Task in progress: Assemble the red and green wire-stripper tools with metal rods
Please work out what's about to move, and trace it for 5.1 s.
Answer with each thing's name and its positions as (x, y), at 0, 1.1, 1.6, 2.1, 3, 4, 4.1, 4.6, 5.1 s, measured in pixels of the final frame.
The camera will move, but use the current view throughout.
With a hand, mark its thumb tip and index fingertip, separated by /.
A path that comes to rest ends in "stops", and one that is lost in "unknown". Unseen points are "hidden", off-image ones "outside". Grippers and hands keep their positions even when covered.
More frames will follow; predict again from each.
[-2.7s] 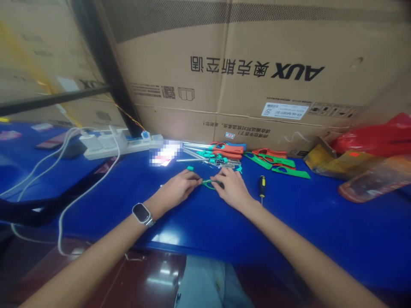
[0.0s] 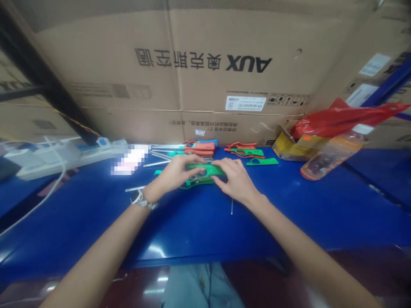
green tool body with metal rod: (196, 181) (188, 186) (187, 185) (188, 183) (190, 184) (191, 173) (190, 170) (183, 184) (146, 176)
green plastic handle cover: (205, 170) (192, 182) (191, 181) (194, 180) (194, 182) hidden hidden hidden hidden
left hand: (207, 169)/(207, 165) (171, 186)/(178, 182) (187, 190)/(182, 183) (188, 190)/(184, 181) (189, 190)/(187, 181) (176, 172)/(160, 153) (165, 161)/(151, 155) (174, 152)/(176, 161) (147, 161)/(148, 172)
right hand: (214, 176)/(210, 166) (193, 188)/(193, 180) (190, 187)/(190, 181) (193, 184)/(190, 180) (196, 186)/(194, 182) (189, 178)/(191, 183) (186, 178)/(188, 183) (180, 179)/(180, 189) (156, 177)/(159, 172)

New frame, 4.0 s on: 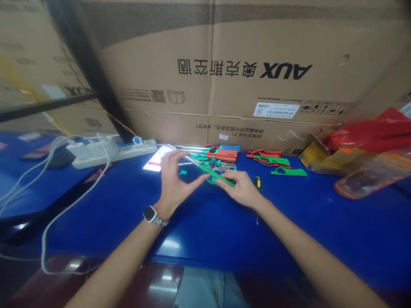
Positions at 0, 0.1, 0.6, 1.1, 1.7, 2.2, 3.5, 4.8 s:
green tool body with metal rod: (211, 175) (210, 172) (204, 184) (164, 173) (187, 180) (191, 180) (206, 181) (230, 179)
small green collar cap: (184, 173) (184, 173) (183, 173) (183, 173) (233, 158) (230, 165) (218, 175) hidden
left hand: (205, 173)/(191, 154) (196, 162)/(183, 155) (206, 153)/(205, 162) (178, 160)/(177, 171) (200, 178)/(196, 183) (204, 180)/(201, 184) (208, 187)/(201, 189) (214, 186)/(204, 196)
right hand: (216, 180)/(216, 185) (214, 180)/(214, 185) (208, 180)/(205, 190) (181, 175)/(184, 171) (233, 155)/(230, 156) (227, 164)/(231, 165) (216, 171)/(217, 173) (225, 169)/(220, 171)

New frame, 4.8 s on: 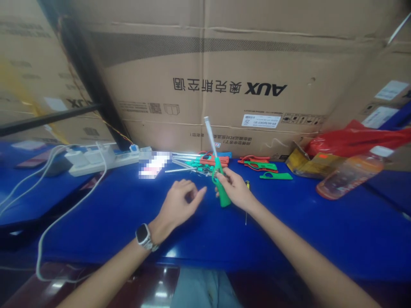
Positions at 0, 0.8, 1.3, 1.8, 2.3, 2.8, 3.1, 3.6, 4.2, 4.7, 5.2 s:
green tool body with metal rod: (222, 184) (207, 190) (214, 189) (197, 189) stops
black and yellow screwdriver: (247, 193) (247, 193) (249, 194) (213, 154) (207, 162) (208, 162) (212, 160) (215, 161) (216, 160) (213, 161) (209, 162)
left hand: (206, 190)/(197, 200) (209, 178)/(203, 189) (229, 191)/(227, 188) (200, 170)/(201, 173) (194, 170)/(196, 172) (195, 173)/(195, 173) (195, 173)/(195, 172) (198, 172)/(198, 173) (200, 175)/(199, 177) stops
right hand: (215, 174)/(212, 176) (215, 183)/(203, 176) (244, 193)/(247, 182) (207, 157)/(212, 156) (203, 162)/(204, 164) (204, 161)/(206, 164) (207, 160)/(209, 161) (210, 157)/(212, 159) (211, 159)/(215, 161) (210, 161)/(212, 162) (205, 164)/(208, 161)

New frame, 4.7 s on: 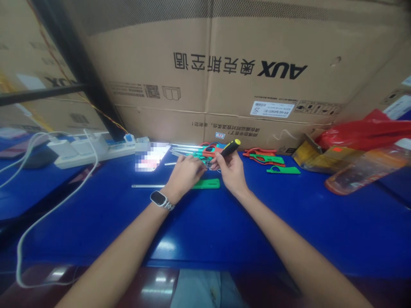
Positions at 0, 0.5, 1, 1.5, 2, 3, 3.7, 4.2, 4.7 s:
black and yellow screwdriver: (228, 151) (223, 153) (240, 151) (234, 151) (237, 151) (234, 150) (234, 154) (238, 153) (238, 153)
left hand: (205, 170)/(203, 172) (204, 170)/(203, 173) (220, 189)/(219, 178) (218, 188)/(219, 181) (219, 185)/(220, 178) (218, 189)/(216, 176) (217, 194)/(212, 182) (213, 181)/(212, 176) (209, 179)/(210, 180)
right hand: (216, 153)/(219, 154) (212, 156)/(214, 153) (226, 157)/(230, 155) (222, 159)/(224, 157) (226, 155)/(228, 155) (223, 157)/(226, 156) stops

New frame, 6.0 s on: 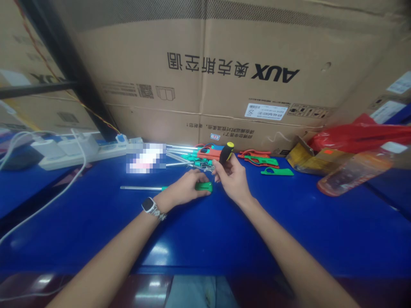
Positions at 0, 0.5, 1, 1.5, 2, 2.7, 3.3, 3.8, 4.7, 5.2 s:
black and yellow screwdriver: (225, 155) (218, 156) (216, 155) (217, 154) (217, 154) (218, 156) (217, 156) (213, 158) (216, 150) (221, 155)
left hand: (210, 193)/(208, 186) (210, 193)/(209, 186) (211, 192)/(209, 186) (214, 182)/(212, 177) (214, 177)/(218, 180) (216, 176)/(219, 175) (216, 176)/(219, 177) (215, 175)/(219, 181) (212, 190)/(207, 185) (211, 191)/(208, 186)
right hand: (214, 163)/(215, 161) (208, 164)/(209, 160) (204, 164)/(207, 158) (205, 162)/(210, 160) (212, 164)/(209, 161) (208, 165)/(209, 164) (209, 165)/(217, 166) (210, 170)/(207, 166) (211, 160)/(204, 164) (208, 160)/(213, 160)

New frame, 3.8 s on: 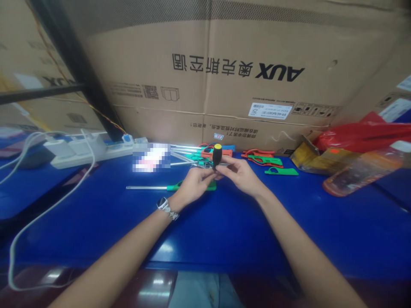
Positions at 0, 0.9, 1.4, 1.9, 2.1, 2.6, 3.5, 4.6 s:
green tool body with metal rod: (205, 187) (205, 184) (205, 184) (205, 184) (206, 184) (206, 184) (195, 186) (211, 142)
black and yellow screwdriver: (217, 157) (220, 150) (225, 154) (221, 155) (219, 153) (220, 153) (234, 184) (229, 194)
left hand: (219, 174)/(223, 180) (216, 189)/(211, 184) (215, 190)/(212, 185) (215, 190)/(213, 185) (214, 190)/(212, 185) (215, 190)/(212, 185) (202, 193)/(201, 173) (198, 142)/(204, 142)
right hand: (215, 169)/(212, 165) (216, 159)/(208, 163) (212, 159)/(217, 159) (208, 163)/(218, 162) (214, 164)/(212, 165) (213, 163)/(214, 162) (229, 184)/(241, 189) (225, 146)/(223, 142)

